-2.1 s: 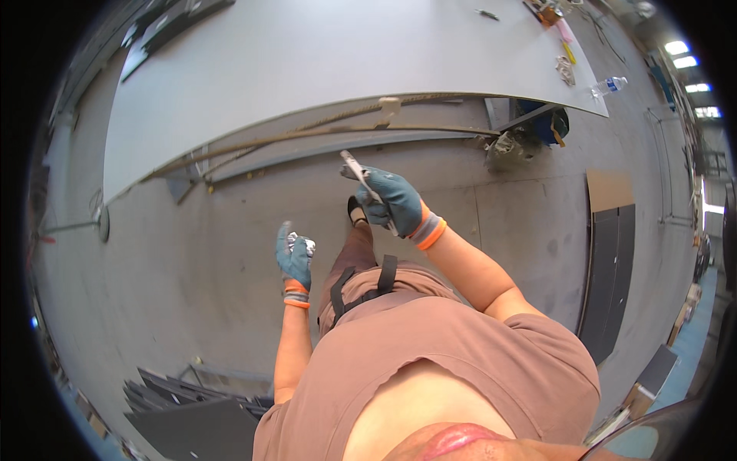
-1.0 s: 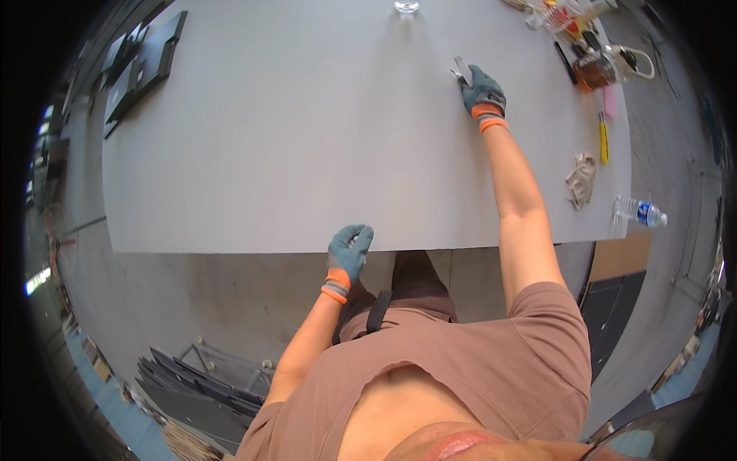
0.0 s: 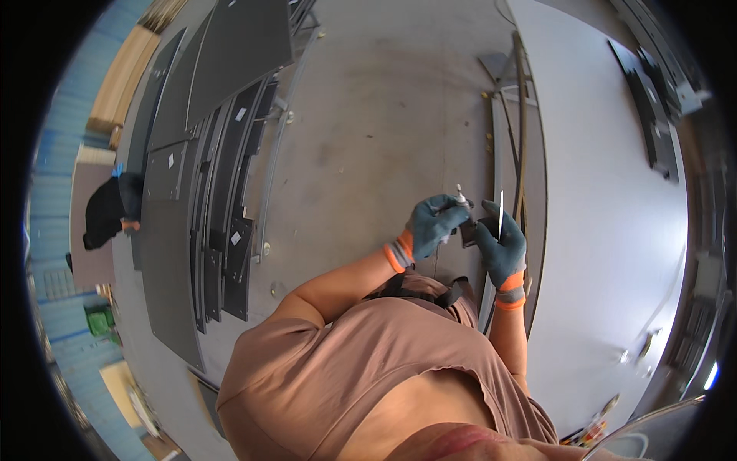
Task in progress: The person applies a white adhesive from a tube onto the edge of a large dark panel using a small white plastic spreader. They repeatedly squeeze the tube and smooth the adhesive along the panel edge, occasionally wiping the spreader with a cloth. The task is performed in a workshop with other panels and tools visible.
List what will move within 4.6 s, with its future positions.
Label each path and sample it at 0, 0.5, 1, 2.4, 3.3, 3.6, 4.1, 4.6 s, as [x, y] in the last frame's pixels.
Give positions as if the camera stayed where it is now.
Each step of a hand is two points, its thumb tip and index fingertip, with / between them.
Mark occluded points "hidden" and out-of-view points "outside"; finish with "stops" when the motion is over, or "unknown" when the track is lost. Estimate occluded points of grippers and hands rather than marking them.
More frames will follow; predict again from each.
small white plastic spreader: [501, 216] [363, 89] [309, 51] [330, 31] [334, 41] stops
adhesive tube with white nozzle: [466, 220] [331, 83] [274, 51] [272, 45] [275, 52] stops
crumpled white cloth: [444, 237] [356, 150] [297, 97] [285, 80] stops
left hand: [464, 210]/[471, 209] [366, 124]/[372, 124] [306, 76]/[314, 80] [291, 65]/[298, 69] [290, 70]/[297, 75] stops
right hand: [479, 225]/[485, 205] [354, 104]/[351, 107] [301, 62]/[301, 69] [322, 38]/[321, 45] [327, 49]/[327, 55] stops

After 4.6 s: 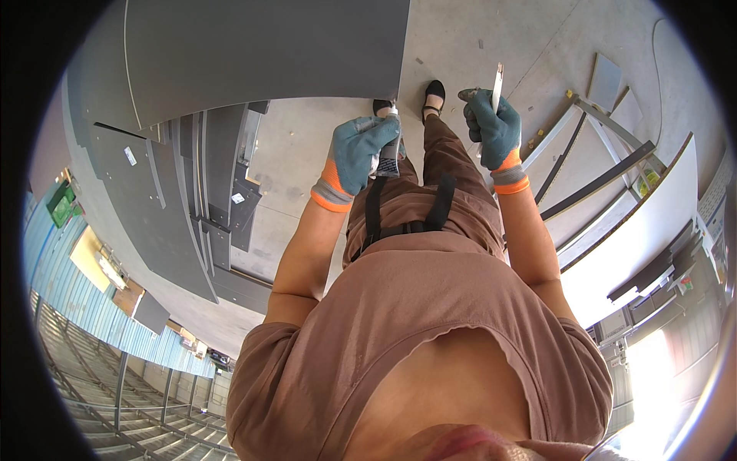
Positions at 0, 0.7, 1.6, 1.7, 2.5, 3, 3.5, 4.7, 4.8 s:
small white plastic spreader: [496, 90] [494, 91] [490, 92] [490, 92] [487, 91] [486, 93] [484, 94] [479, 92] [478, 91]

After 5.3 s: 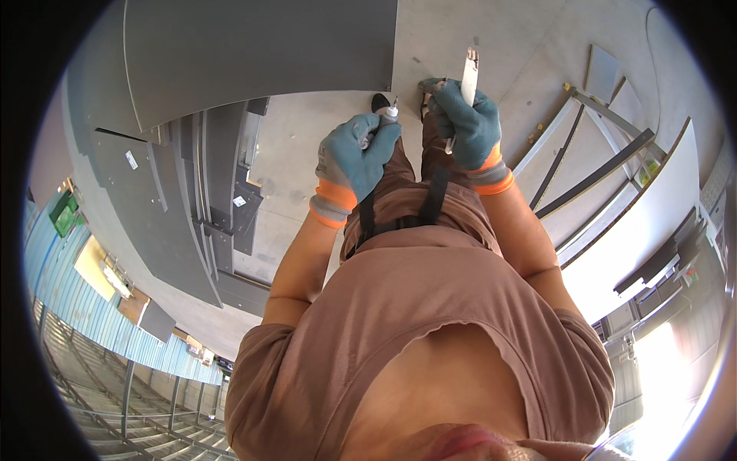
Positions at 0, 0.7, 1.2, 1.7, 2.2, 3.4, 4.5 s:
small white plastic spreader: [469, 80] [452, 93] [446, 100] [428, 128] [438, 119] [402, 97] [387, 96]
adhesive tube with white nozzle: [385, 122] [393, 139] [389, 144] [381, 161] [292, 84] outside outside
crumpled white cloth: [366, 142] [370, 158] [366, 164] [360, 181] [275, 110] outside outside
left hand: [393, 125]/[387, 131] [399, 143]/[388, 144] [392, 151]/[383, 149] [383, 170]/[374, 171] [306, 89]/[308, 100] outside outside
right hand: [441, 87]/[424, 89] [424, 103]/[401, 108] [412, 123]/[397, 120] [402, 154]/[391, 143] [437, 137]/[434, 115] [400, 109]/[387, 113] [386, 112]/[383, 119]

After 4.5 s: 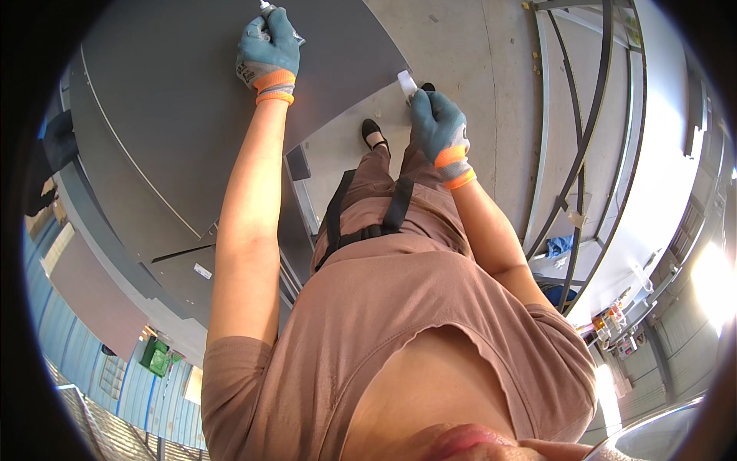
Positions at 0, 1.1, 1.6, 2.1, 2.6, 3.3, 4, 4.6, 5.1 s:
small white plastic spreader: [408, 85] [410, 79] [431, 71] [414, 80] [409, 80] [423, 112] [404, 83] [437, 61] [409, 77]
right hand: [417, 97]/[418, 107] [420, 89]/[426, 103] [435, 81]/[436, 93] [423, 91]/[422, 99] [417, 88]/[409, 98] [431, 118]/[429, 129] [414, 93]/[420, 103] [445, 71]/[446, 83] [420, 86]/[425, 98]

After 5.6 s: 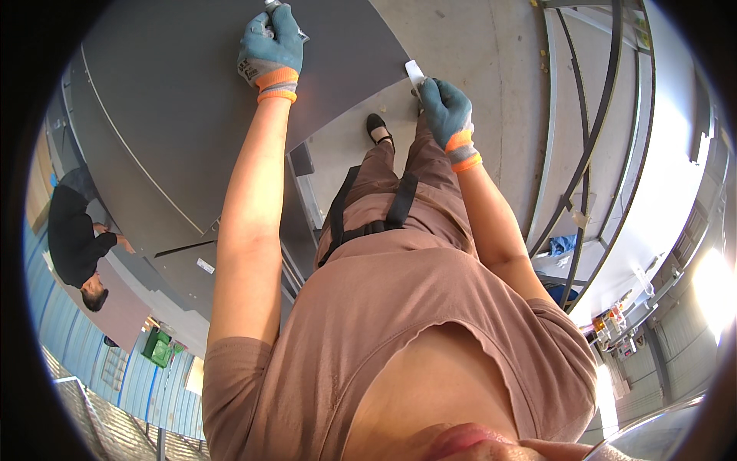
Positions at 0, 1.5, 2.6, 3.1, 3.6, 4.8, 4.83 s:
small white plastic spreader: [415, 75] [444, 59] [424, 76] [411, 74] [435, 92] [411, 75] [409, 75]
right hand: [423, 84]/[418, 91] [451, 68]/[455, 84] [435, 87]/[437, 99] [421, 84]/[416, 91] [443, 103]/[447, 117] [426, 81]/[431, 91] [423, 83]/[428, 92]

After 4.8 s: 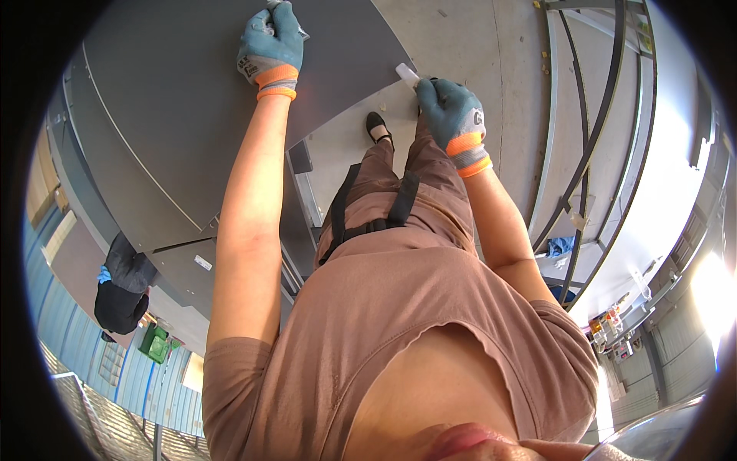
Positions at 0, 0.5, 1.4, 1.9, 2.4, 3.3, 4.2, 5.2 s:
small white plastic spreader: [409, 76] [446, 60] [424, 100] [417, 87] [434, 67] [409, 78] [415, 75] [453, 69]
right hand: [423, 84]/[428, 94] [454, 71]/[457, 86] [432, 105]/[435, 116] [432, 97]/[434, 102] [449, 76]/[451, 88] [423, 88]/[427, 100] [427, 85]/[427, 98] [457, 80]/[461, 93]

